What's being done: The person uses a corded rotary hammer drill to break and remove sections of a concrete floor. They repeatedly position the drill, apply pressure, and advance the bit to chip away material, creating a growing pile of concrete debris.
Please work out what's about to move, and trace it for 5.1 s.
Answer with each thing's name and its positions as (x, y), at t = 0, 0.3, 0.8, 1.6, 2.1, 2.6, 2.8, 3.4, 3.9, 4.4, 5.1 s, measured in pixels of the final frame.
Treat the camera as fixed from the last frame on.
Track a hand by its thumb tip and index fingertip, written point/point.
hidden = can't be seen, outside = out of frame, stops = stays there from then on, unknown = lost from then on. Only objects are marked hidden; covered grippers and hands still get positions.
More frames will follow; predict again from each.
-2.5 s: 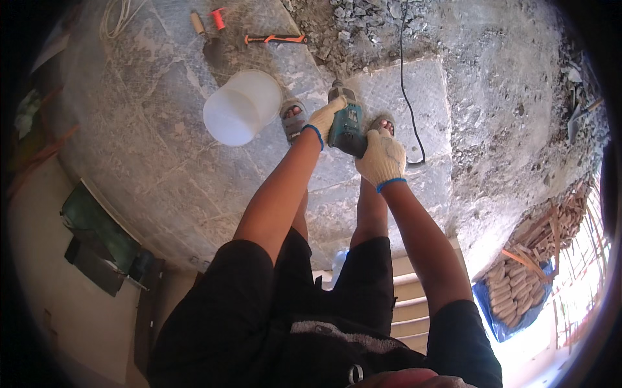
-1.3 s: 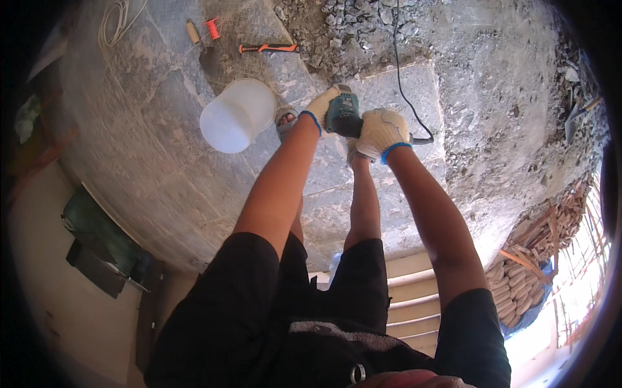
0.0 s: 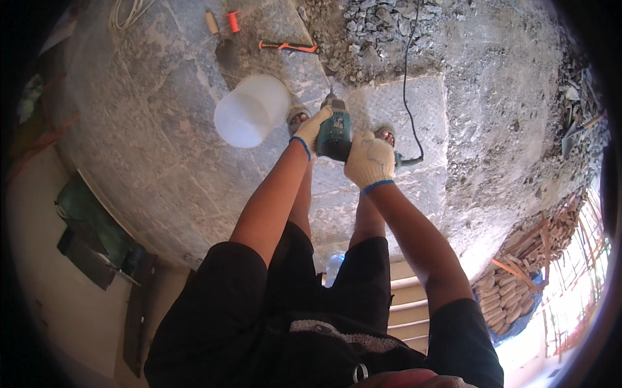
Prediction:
teal corded rotary hammer drill: (334, 131) (337, 130) (332, 125) (350, 131) (346, 134) (340, 132) (334, 130) (336, 129) (345, 134) (354, 144) (370, 120)
left hand: (327, 107)/(336, 111) (331, 107)/(340, 113) (326, 105)/(335, 109) (346, 109)/(355, 113) (341, 114)/(350, 117) (335, 111)/(346, 115) (331, 109)/(341, 113) (333, 109)/(341, 111) (340, 111)/(344, 116) (349, 121)/(353, 127) (362, 94)/(371, 101)
right hand: (355, 155)/(359, 146) (358, 156)/(361, 147) (349, 148)/(353, 143) (369, 163)/(372, 149) (362, 163)/(368, 152) (358, 159)/(362, 150) (353, 156)/(355, 147) (353, 155)/(356, 146) (359, 159)/(361, 149) (368, 176)/(372, 165) (387, 143)/(394, 132)

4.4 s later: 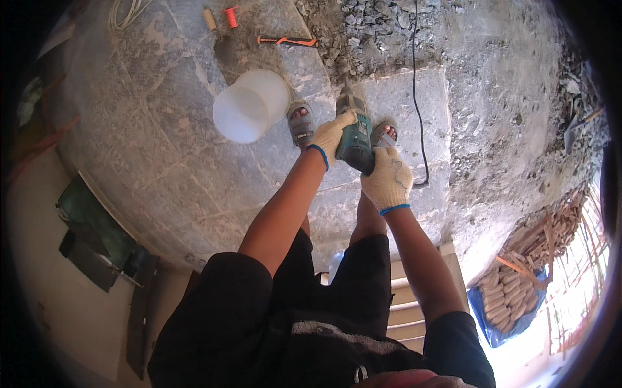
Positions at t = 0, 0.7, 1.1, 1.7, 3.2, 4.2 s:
teal corded rotary hammer drill: (356, 136) (372, 111) (411, 91) (387, 106) (364, 121) (360, 123)
left hand: (350, 112)/(354, 119) (363, 85)/(372, 93) (388, 75)/(381, 86) (375, 84)/(377, 90) (361, 97)/(364, 104) (356, 100)/(362, 103)
right hand: (371, 169)/(375, 157) (390, 134)/(397, 123) (425, 108)/(423, 96) (404, 127)/(406, 116) (374, 144)/(383, 136) (371, 147)/(377, 137)

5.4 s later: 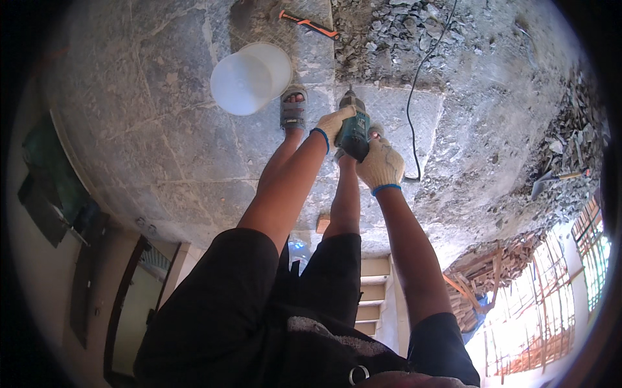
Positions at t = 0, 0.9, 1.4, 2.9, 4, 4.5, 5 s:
teal corded rotary hammer drill: (355, 130) (359, 131) (359, 130) (355, 145) (356, 116) (346, 124) (347, 126)
left hand: (352, 108)/(354, 116) (360, 109)/(359, 117) (360, 107)/(359, 114) (352, 122)/(359, 127) (352, 90)/(361, 96) (342, 101)/(351, 106) (340, 107)/(350, 112)
right hand: (358, 157)/(371, 150) (363, 158)/(375, 142) (359, 155)/(376, 139) (366, 174)/(372, 166) (373, 141)/(378, 132) (362, 152)/(366, 139) (363, 153)/(364, 143)

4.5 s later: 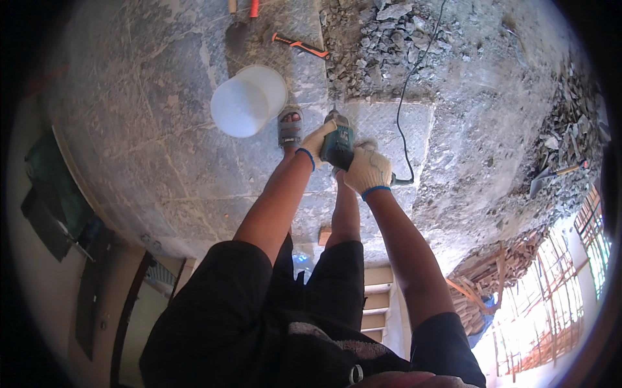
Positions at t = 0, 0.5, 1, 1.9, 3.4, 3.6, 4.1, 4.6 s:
teal corded rotary hammer drill: (339, 143) (340, 144) (340, 147) (333, 146) (341, 140) (345, 143) (367, 156) (358, 175)
left hand: (334, 121)/(343, 124) (334, 126)/(343, 130) (332, 128)/(342, 134) (329, 127)/(337, 132) (335, 119)/(344, 123) (341, 119)/(347, 124) (371, 138)/(370, 136) (355, 155)/(359, 159)
right hand: (355, 168)/(358, 156) (356, 169)/(357, 160) (356, 173)/(358, 166) (348, 173)/(350, 167) (358, 162)/(360, 155) (360, 163)/(362, 160) (371, 191)/(379, 183) (367, 204)/(370, 197)

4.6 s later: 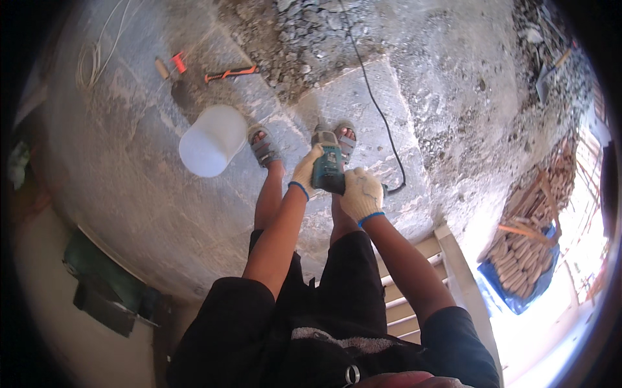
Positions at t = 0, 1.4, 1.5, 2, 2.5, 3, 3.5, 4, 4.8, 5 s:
teal corded rotary hammer drill: (328, 163) (410, 106) (411, 105) (412, 102) (406, 105) (406, 106) (404, 104) (388, 104) stops
left hand: (318, 145)/(327, 147) (405, 84)/(408, 98) (406, 83)/(409, 97) (405, 82)/(410, 95) (402, 83)/(403, 96) (403, 84)/(404, 96) (406, 84)/(404, 96) (378, 81)/(377, 90) (380, 94)/(380, 104) (378, 90)/(380, 100)
right hand: (347, 188)/(348, 179) (427, 133)/(431, 128) (431, 130)/(433, 125) (432, 127)/(433, 123) (424, 129)/(425, 124) (422, 131)/(422, 127) (416, 132)/(418, 128) (409, 130)/(410, 126) (397, 136)/(398, 132) (400, 131)/(400, 129)

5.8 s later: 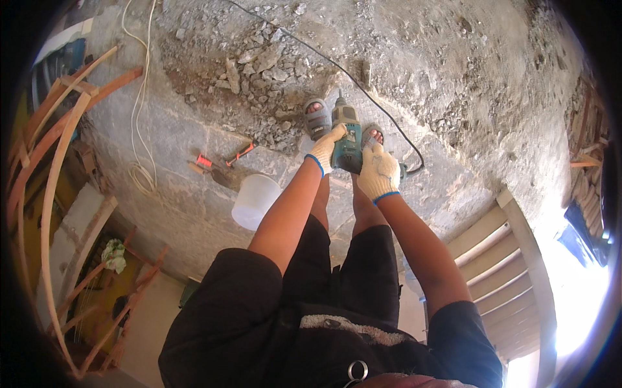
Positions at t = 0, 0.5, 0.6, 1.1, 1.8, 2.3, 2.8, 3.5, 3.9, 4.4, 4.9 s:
teal corded rotary hammer drill: (347, 142) (352, 147) (354, 145) (353, 142) (352, 134) (354, 126) (351, 147) (362, 130) (363, 130) (357, 124) (350, 152)
left hand: (339, 124)/(351, 129) (345, 125)/(358, 132) (346, 123)/(359, 129) (345, 122)/(355, 128) (344, 112)/(354, 119) (346, 106)/(357, 113) (344, 124)/(354, 129) (352, 110)/(364, 114) (349, 110)/(360, 114) (346, 100)/(355, 105) (341, 128)/(349, 127)
right hand: (363, 165)/(366, 158) (369, 177)/(372, 167) (371, 173)/(373, 163) (372, 167)/(373, 162) (369, 159)/(372, 149) (371, 151)/(373, 143) (369, 176)/(372, 164) (386, 152)/(382, 135) (383, 153)/(380, 135) (377, 144)/(377, 136) (370, 179)/(372, 168)

